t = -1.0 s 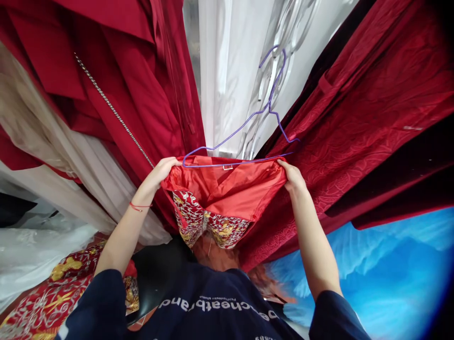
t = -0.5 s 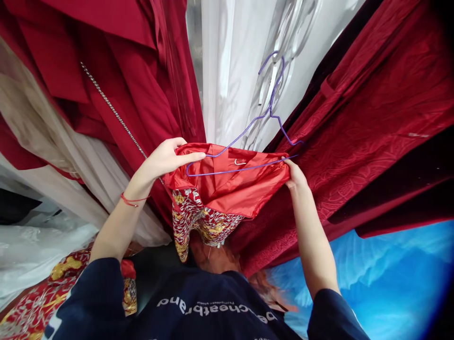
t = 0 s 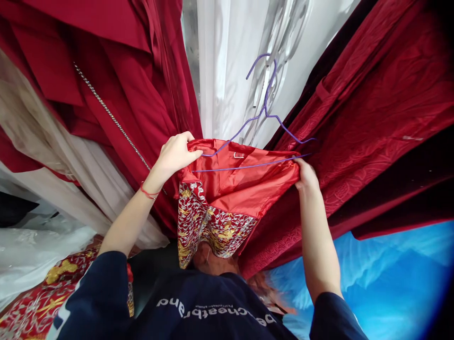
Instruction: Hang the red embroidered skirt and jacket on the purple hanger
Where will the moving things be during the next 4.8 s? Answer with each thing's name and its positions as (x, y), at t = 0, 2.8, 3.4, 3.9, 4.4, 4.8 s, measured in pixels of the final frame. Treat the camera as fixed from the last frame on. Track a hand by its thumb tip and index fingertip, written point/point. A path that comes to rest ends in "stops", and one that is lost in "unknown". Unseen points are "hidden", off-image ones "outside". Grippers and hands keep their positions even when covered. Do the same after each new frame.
red embroidered skirt: (220, 200) (245, 204) (253, 217) (260, 220) (241, 215) (225, 204)
purple wire hanger: (257, 130) (269, 133) (273, 132) (269, 132) (264, 133) (258, 130)
left hand: (202, 152)/(194, 147) (211, 145)/(213, 141) (228, 153)/(230, 145) (226, 152)/(228, 149) (221, 149)/(219, 145) (229, 140)/(230, 130)
right hand: (290, 156)/(291, 157) (436, 150)/(394, 157) (403, 162)/(395, 168) outside/(420, 137) (366, 145)/(368, 163) (289, 135)/(282, 144)

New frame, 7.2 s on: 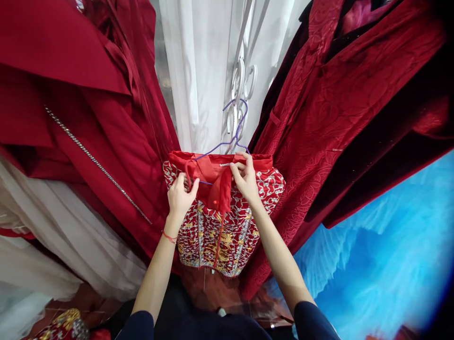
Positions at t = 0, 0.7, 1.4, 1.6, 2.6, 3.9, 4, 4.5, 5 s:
red embroidered skirt: (220, 212) (222, 210) (222, 209) (222, 209) (221, 208) (221, 202) (224, 202) stops
left hand: (195, 181)/(189, 179) (201, 199)/(196, 197) (192, 208)/(191, 213) (173, 193)/(166, 188) (209, 161)/(205, 161) (212, 162)/(206, 162) (214, 163)/(207, 158) (201, 222)/(196, 220) (200, 216)/(202, 216)
right hand: (232, 166)/(233, 157) (220, 170)/(215, 167) (211, 167)/(213, 164) (214, 166)/(213, 163) (199, 206)/(197, 205) (198, 205)/(198, 208) (201, 207)/(201, 210) (199, 208)/(197, 211) (203, 202)/(201, 206)

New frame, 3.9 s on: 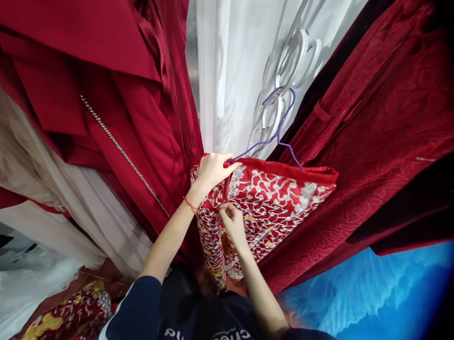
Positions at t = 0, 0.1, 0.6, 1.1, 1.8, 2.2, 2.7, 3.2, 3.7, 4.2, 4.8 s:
left hand: (242, 161)/(234, 161) (244, 163)/(235, 156) (220, 224)/(216, 221) (220, 218)/(221, 218) (185, 216)/(189, 219) (222, 216)/(219, 213) (222, 211)/(223, 209) (223, 212)/(223, 214) (224, 211)/(222, 216) (221, 214)/(223, 211) (220, 214)/(222, 211)
right hand: (220, 207)/(220, 210) (223, 209)/(222, 212) (221, 211)/(219, 213) (226, 205)/(224, 208) (227, 203)/(224, 207) (225, 203)/(222, 206) (227, 196)/(224, 200) (236, 195)/(235, 193) (259, 198)/(259, 200) (223, 202)/(222, 204) (226, 192)/(222, 198)

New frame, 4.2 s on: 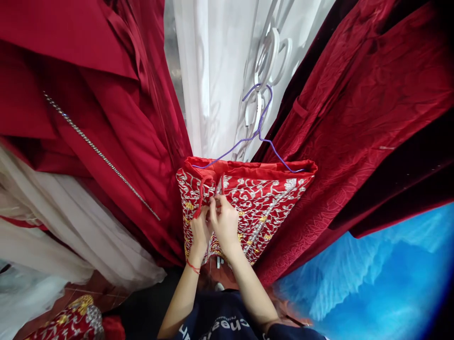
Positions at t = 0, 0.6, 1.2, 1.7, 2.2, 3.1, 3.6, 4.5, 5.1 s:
left hand: (211, 213)/(213, 210) (210, 214)/(213, 210) (211, 209)/(211, 207) (202, 169)/(202, 158) (210, 168)/(203, 167) (201, 170)/(196, 168) (206, 180)/(202, 173) (187, 185)/(184, 191) (151, 183)/(150, 188)
right hand: (212, 201)/(210, 203) (213, 191)/(210, 197) (215, 174)/(214, 182) (225, 174)/(222, 181) (269, 185)/(265, 193) (232, 255)/(232, 260) (232, 170)/(232, 161) (237, 170)/(235, 170) (246, 170)/(246, 167)

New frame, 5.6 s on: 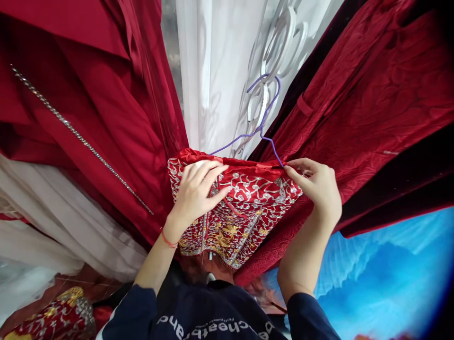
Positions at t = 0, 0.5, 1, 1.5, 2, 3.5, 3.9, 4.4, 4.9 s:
red embroidered skirt: (227, 206) (236, 207) (234, 208) (231, 208) (233, 207) (235, 208) (235, 208) (235, 208) (240, 209)
left hand: (226, 186)/(225, 170) (255, 182)/(248, 181) (255, 206)/(247, 208) (211, 202)/(199, 191) (199, 195)/(200, 199) (185, 214)/(181, 222) (208, 196)/(209, 191) (250, 169)/(245, 170) (245, 166)/(235, 167)
right hand: (284, 167)/(284, 167) (319, 157)/(315, 158) (288, 170)/(284, 175) (288, 164)/(287, 166) (298, 176)/(314, 181) (307, 156)/(323, 167) (290, 169)/(296, 164) (297, 172)/(302, 172) (311, 160)/(319, 168)

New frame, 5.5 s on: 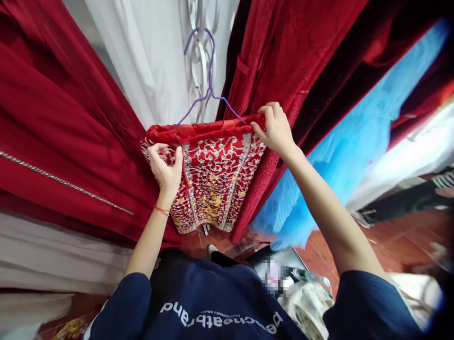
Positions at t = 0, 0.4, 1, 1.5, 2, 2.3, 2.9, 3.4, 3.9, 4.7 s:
red embroidered skirt: (207, 175) (202, 183) (198, 191) (194, 192) (196, 188) (198, 187) (200, 180) stops
left hand: (178, 148)/(167, 145) (181, 153)/(192, 151) (194, 167)/(197, 172) (182, 159)/(187, 160) (186, 182)/(190, 183) (182, 184)/(188, 181) (182, 160)/(183, 160) (184, 161)/(184, 161) (185, 162)/(182, 166) (188, 164)/(187, 176)
right hand: (252, 123)/(254, 112) (208, 161)/(213, 161) (183, 159)/(187, 162) (176, 162)/(181, 169) (180, 178)/(182, 182) (177, 176)/(177, 179) (185, 189)/(184, 180) (186, 156)/(189, 167) (171, 150)/(173, 156) (192, 167)/(195, 170)

